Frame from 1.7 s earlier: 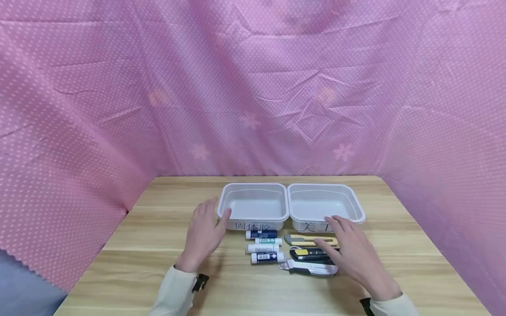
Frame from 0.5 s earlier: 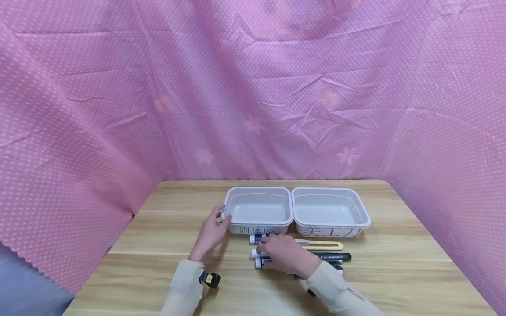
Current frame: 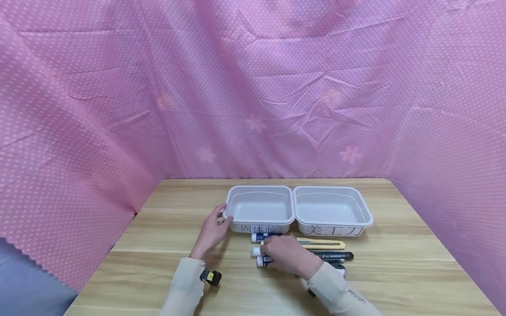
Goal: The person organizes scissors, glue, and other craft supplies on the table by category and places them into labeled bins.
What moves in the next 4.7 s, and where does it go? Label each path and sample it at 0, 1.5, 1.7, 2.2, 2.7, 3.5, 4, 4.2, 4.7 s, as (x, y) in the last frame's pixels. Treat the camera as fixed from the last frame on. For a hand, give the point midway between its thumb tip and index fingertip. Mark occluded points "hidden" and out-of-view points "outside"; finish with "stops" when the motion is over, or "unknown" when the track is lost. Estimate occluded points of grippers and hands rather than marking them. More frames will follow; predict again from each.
navy glue stick with white end: (270, 261) (268, 252) (270, 245) (273, 224) (273, 216) (270, 211) stops
right hand: (263, 262) (266, 253) (267, 247) (269, 228) (269, 219) (265, 212) stops

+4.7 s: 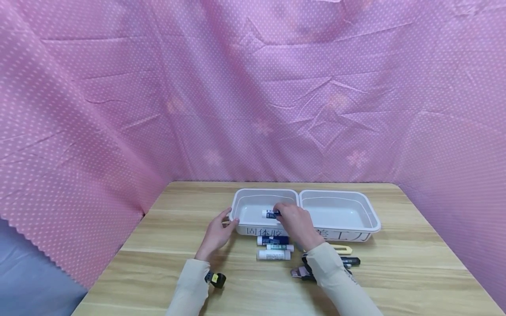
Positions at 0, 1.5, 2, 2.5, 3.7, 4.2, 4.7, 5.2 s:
navy glue stick with white end: (276, 214) (275, 223) (274, 225) hidden hidden hidden hidden hidden
white glue stick: (274, 255) (274, 255) (274, 255) (274, 255) (274, 255) (279, 281) stops
right hand: (272, 215) (274, 220) (272, 229) (272, 245) (276, 262) (277, 264) stops

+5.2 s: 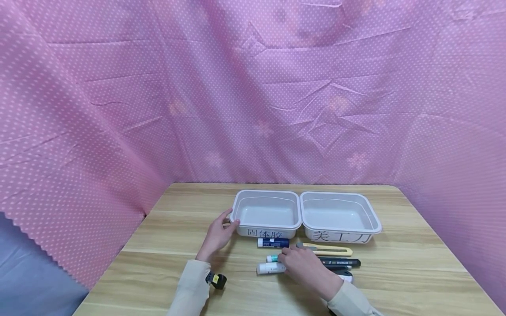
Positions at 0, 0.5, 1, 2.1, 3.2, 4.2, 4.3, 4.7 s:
white glue stick: (274, 268) (274, 267) (275, 268) (272, 246) (271, 230) (273, 214) stops
right hand: (279, 266) (280, 266) (282, 266) (278, 248) (277, 233) (278, 220) stops

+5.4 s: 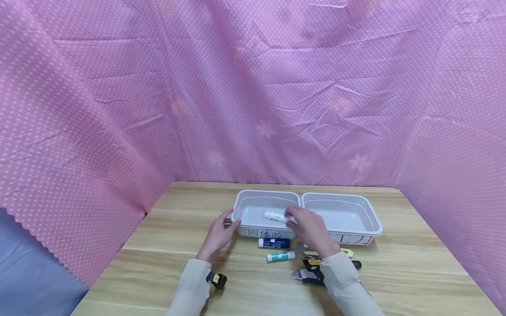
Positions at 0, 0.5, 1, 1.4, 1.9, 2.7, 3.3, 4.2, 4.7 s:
right hand: (281, 221) (282, 220) (282, 221) (282, 222) (282, 227) (284, 239) (280, 252) (280, 259) (281, 261)

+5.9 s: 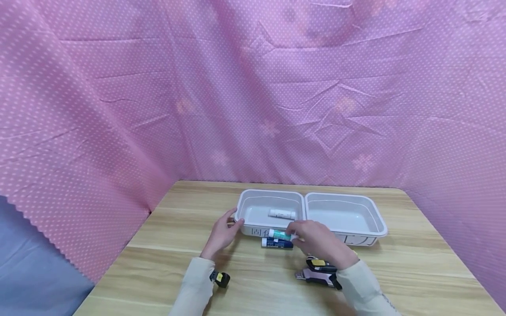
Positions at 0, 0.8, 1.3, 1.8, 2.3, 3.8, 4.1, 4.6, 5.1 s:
green and white glue stick: (282, 235) (284, 211) (284, 209) (283, 211) (282, 212) hidden (281, 222) stops
right hand: (285, 239) (287, 217) (286, 215) (285, 217) (285, 219) (285, 221) (280, 223) (277, 234) (272, 244)

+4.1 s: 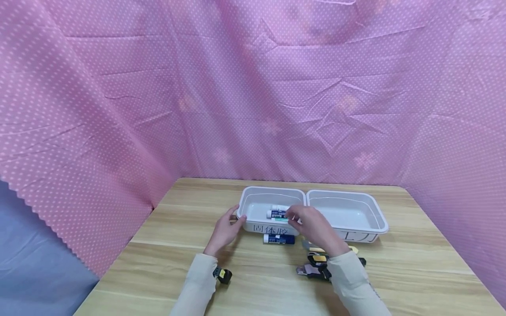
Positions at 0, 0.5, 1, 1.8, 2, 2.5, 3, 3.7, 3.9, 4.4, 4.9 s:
blue glue stick with white end: (279, 239) (279, 239) (279, 238) (278, 241) (278, 242) (277, 249) (277, 254) (279, 251) (281, 249) (280, 246) (277, 245)
right hand: (283, 220) (279, 231) (274, 241) (270, 244) (270, 245) (275, 251) (281, 255) (284, 253) (285, 251) (284, 247) (280, 246)

